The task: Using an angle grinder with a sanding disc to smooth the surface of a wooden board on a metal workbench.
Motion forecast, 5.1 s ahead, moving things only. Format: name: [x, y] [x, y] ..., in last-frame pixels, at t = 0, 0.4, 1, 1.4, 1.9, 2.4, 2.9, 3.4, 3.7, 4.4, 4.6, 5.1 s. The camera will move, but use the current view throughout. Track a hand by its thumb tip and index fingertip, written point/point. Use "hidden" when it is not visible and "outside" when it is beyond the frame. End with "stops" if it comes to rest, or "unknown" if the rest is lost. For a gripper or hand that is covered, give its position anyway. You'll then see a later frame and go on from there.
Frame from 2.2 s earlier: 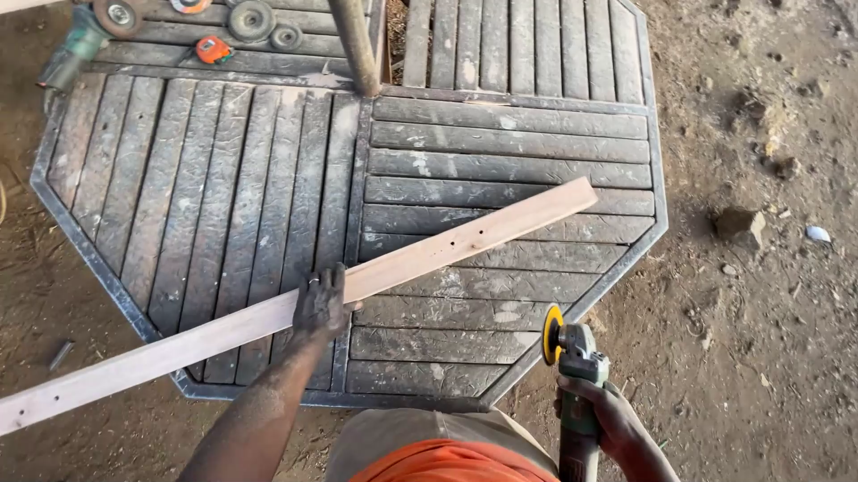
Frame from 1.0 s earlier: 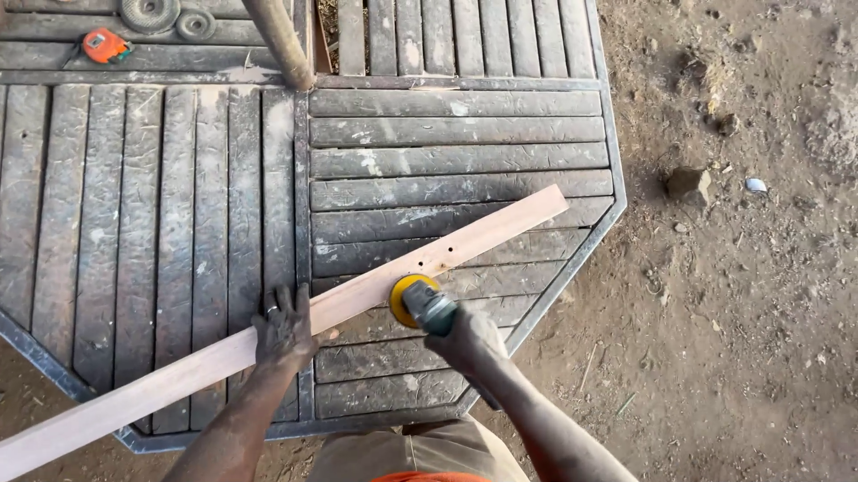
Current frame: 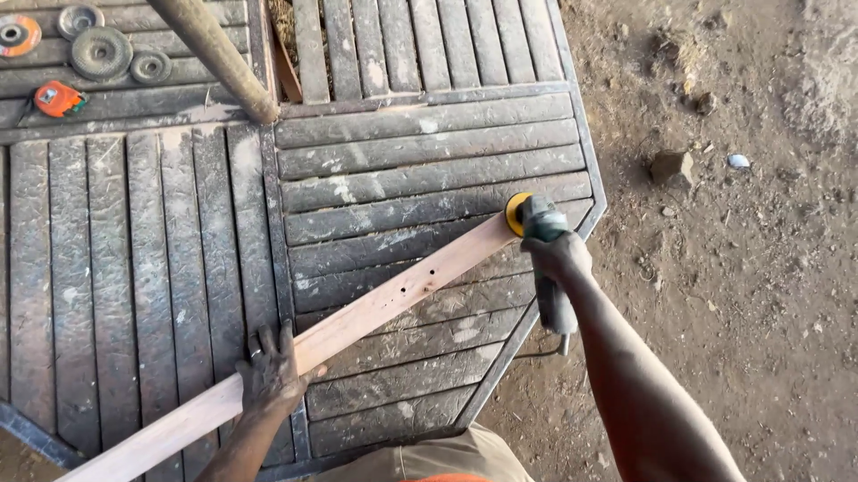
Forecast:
long pale wooden board: [225, 399] [227, 399] [227, 397] [229, 392] [222, 399] [222, 400] [208, 414] [205, 411] [195, 416] [208, 409] stops
angle grinder with yellow sanding disc: [546, 245] [480, 286] [463, 307] [523, 267] [552, 262] [541, 278] [419, 357] [401, 343] [283, 423] [335, 389] [405, 337] [356, 363]
left hand: [324, 372]/[284, 325] [325, 371]/[284, 324] [324, 369]/[283, 326] [323, 368]/[282, 326] [321, 369]/[282, 326] [323, 371]/[283, 326] [301, 398]/[245, 344] [175, 459]/[114, 423] [170, 457]/[111, 421] [165, 454]/[117, 426] stops
right hand: [520, 245]/[548, 248] [462, 305]/[481, 288] [449, 330]/[469, 308] [499, 282]/[517, 275] [526, 266]/[549, 266] [515, 284]/[534, 281] [405, 384]/[428, 353] [376, 361]/[408, 341] [260, 456]/[296, 426] [322, 422]/[346, 390] [387, 363]/[414, 344] [342, 392]/[365, 376]

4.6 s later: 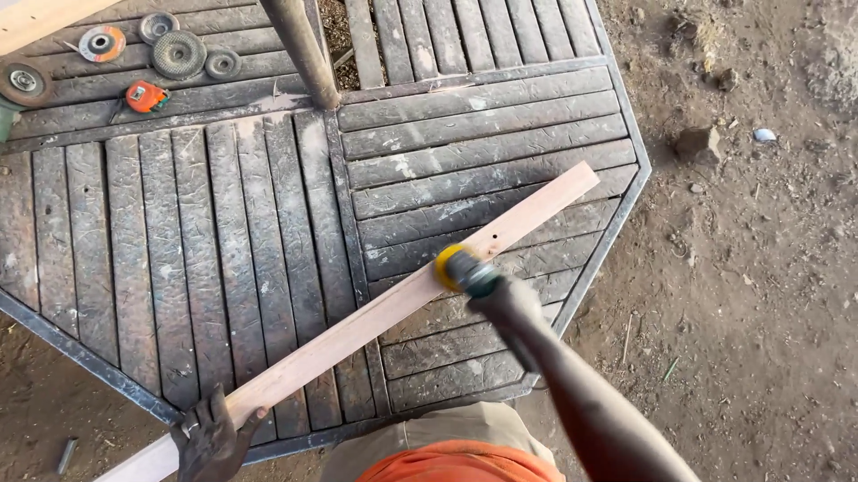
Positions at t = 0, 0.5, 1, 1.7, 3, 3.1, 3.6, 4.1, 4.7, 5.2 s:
angle grinder with yellow sanding disc: [483, 288] [442, 311] [530, 282] [519, 301] [534, 276] [578, 248] [526, 287] [554, 276] [606, 231] [430, 341]
left hand: [262, 407]/[218, 388] [260, 407]/[216, 387] [261, 406]/[217, 383] [262, 406]/[217, 384] [323, 393]/[282, 364] [322, 394]/[282, 365] [329, 385]/[278, 364] [330, 386]/[276, 368] [331, 384]/[278, 365] [278, 401]/[242, 381]
right hand: [469, 311]/[490, 296] [433, 336]/[449, 324] [507, 296]/[529, 290] [498, 319]/[517, 309] [516, 296]/[531, 285] [558, 263]/[571, 250] [512, 308]/[528, 295] [540, 299]/[555, 280] [587, 245]/[601, 236] [423, 371]/[441, 346]

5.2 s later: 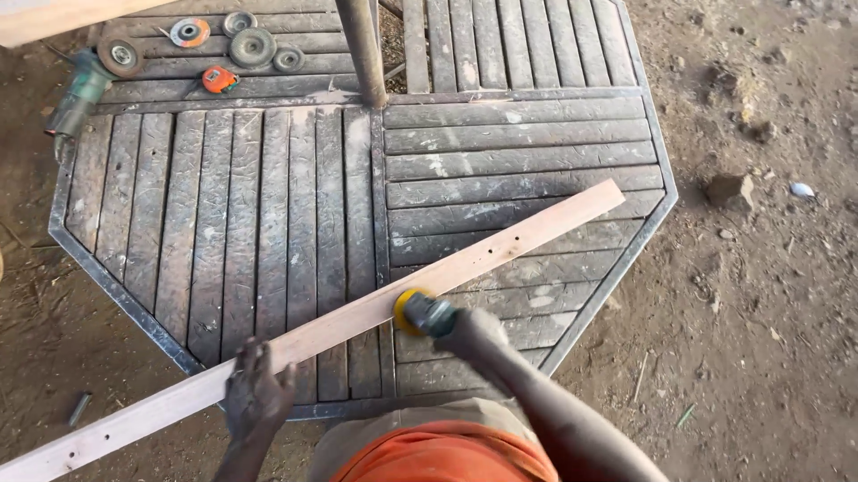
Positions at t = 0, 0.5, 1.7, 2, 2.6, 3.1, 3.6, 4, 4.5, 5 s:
long pale wooden board: [306, 340] [311, 341] [313, 340] [314, 338] [320, 338] [324, 341] [315, 342] stops
angle grinder with yellow sanding disc: [444, 323] [414, 315] [343, 377] [416, 349] [434, 320] [309, 390] [420, 298] [410, 336] [406, 334] [526, 292]
left hand: [292, 363]/[261, 340] [183, 429]/[138, 386] [183, 422]/[154, 380] [186, 423]/[148, 381] [187, 423]/[149, 379] [188, 424]/[149, 381] [187, 424]/[146, 382] [184, 421]/[148, 382] [178, 421]/[150, 383] [185, 422]/[157, 390]
right hand: [434, 349]/[453, 330] [390, 332]/[418, 321] [324, 402]/[349, 392] [390, 364]/[418, 358] [408, 334]/[435, 331] [301, 407]/[320, 403] [400, 318]/[419, 313] [393, 358]/[416, 351] [391, 359]/[412, 350] [500, 306]/[522, 306]

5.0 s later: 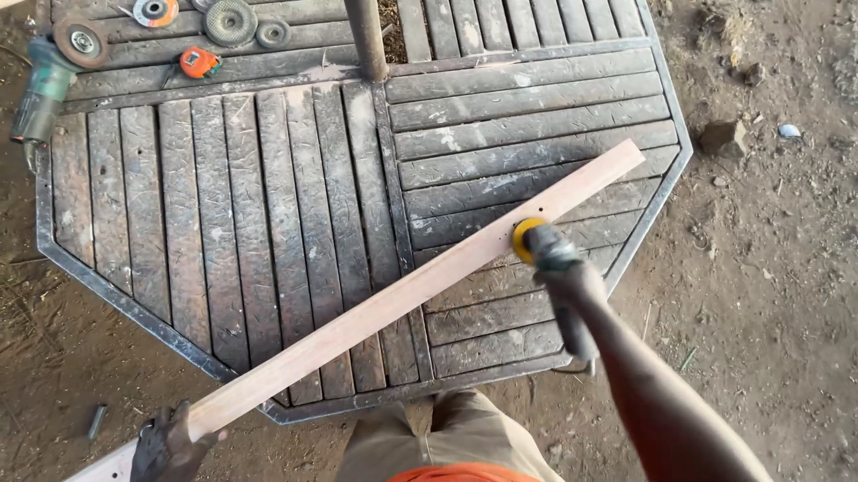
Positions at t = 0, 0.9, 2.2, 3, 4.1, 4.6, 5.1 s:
long pale wooden board: [338, 336] [356, 324] [468, 260] stops
angle grinder with yellow sanding disc: [558, 264] [620, 254] [433, 365] [417, 378] [536, 240] [352, 425] [459, 323]
left hand: [224, 428]/[188, 400] [238, 423]/[221, 382] [273, 472]/[236, 447] [261, 467]/[234, 440] [271, 472]/[242, 442] stops
right hand: [534, 281]/[554, 278] [598, 265]/[616, 261] [424, 398]/[437, 370] [415, 408]/[428, 380] [517, 254]/[530, 234] [357, 442]/[370, 430] [441, 348]/[460, 340]

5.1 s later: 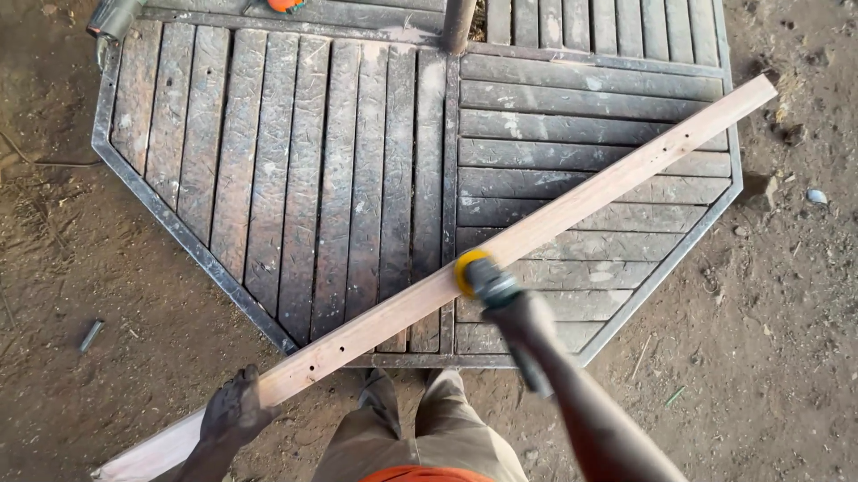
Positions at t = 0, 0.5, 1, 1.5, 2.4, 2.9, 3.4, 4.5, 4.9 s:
long pale wooden board: [509, 244] [513, 243] [510, 246] [514, 243] [503, 247] [497, 254] [491, 262] [480, 268] [485, 261]
angle grinder with yellow sanding disc: [501, 299] [526, 306] [435, 371] [564, 306] [648, 237] [550, 284] [596, 251] [346, 392] [416, 360]
right hand: [479, 319]/[499, 316] [501, 324]/[521, 319] [433, 397]/[443, 378] [541, 321]/[560, 325] [623, 242]/[632, 241] [537, 303]/[558, 297] [575, 265]/[593, 261] [323, 420]/[360, 403] [391, 375]/[414, 371]

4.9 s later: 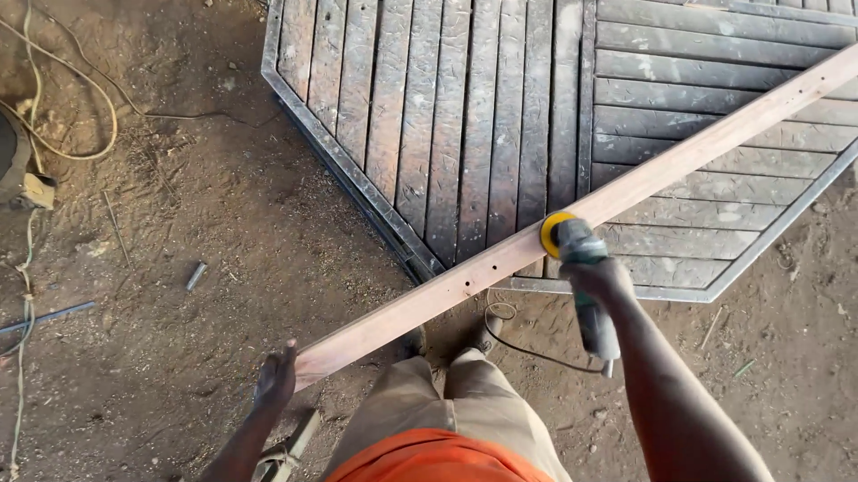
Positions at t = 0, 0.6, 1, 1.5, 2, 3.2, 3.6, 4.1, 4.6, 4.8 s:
long pale wooden board: [646, 179] [642, 179] [648, 178] [731, 141] [752, 147] [752, 144] [740, 148] [716, 152] [697, 158] [689, 162]
angle grinder with yellow sanding disc: [585, 265] [488, 302] [648, 228] [555, 300] [602, 288] [628, 261] [502, 323] [555, 305] [465, 335] [526, 320]
left hand: [292, 338]/[296, 369] [278, 349]/[288, 360] [281, 353]/[287, 364] [366, 305]/[375, 314] [395, 304]/[390, 310] [380, 314]/[379, 312] [380, 312]/[380, 311] [335, 297]/[383, 309] [326, 295]/[384, 308] [323, 298]/[383, 310]
right hand: [562, 277]/[577, 278] [472, 312]/[500, 321] [622, 233]/[636, 223] [543, 323]/[560, 312] [584, 311]/[596, 307] [605, 270]/[621, 255] [488, 339]/[504, 330] [521, 307]/[544, 314] [443, 350]/[475, 352] [493, 325]/[517, 335]

